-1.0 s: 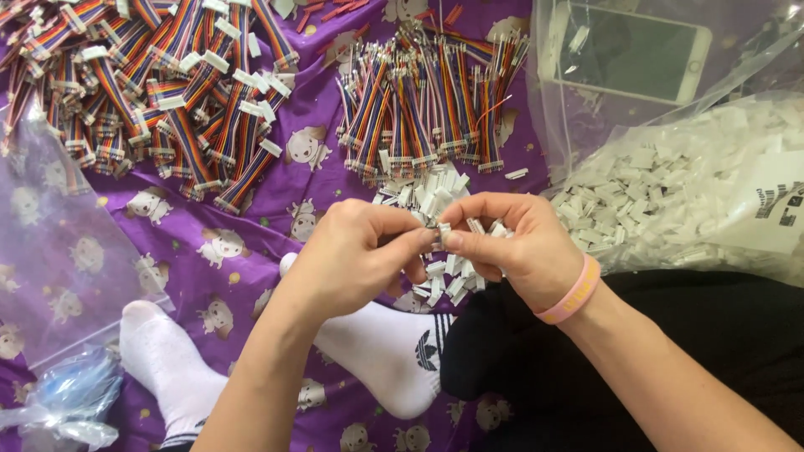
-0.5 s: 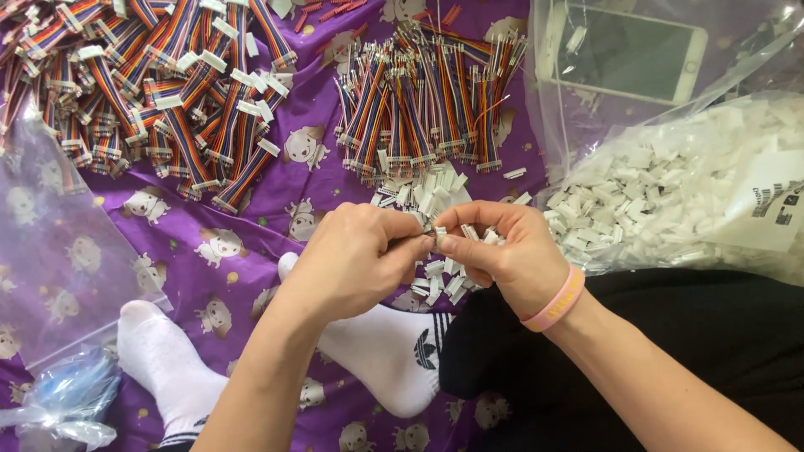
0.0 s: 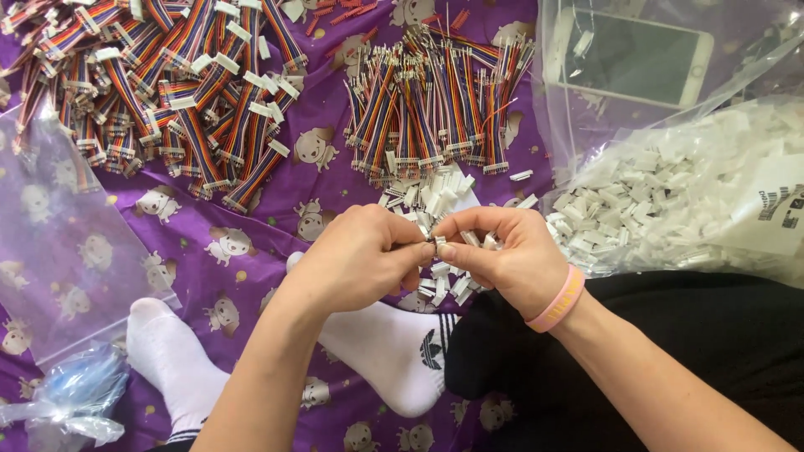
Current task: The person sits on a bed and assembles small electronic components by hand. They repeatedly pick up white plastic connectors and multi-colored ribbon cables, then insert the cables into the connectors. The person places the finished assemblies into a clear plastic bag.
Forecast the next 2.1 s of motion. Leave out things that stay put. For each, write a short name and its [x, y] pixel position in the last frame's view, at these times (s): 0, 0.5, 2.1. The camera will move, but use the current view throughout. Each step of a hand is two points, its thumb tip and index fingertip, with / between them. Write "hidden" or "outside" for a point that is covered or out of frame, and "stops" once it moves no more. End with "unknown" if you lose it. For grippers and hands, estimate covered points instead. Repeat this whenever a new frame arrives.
left hand: [420, 251]/[425, 273] [368, 140]/[349, 134] [531, 220]/[526, 190]
right hand: [443, 256]/[441, 237] [455, 207]/[443, 219] outside

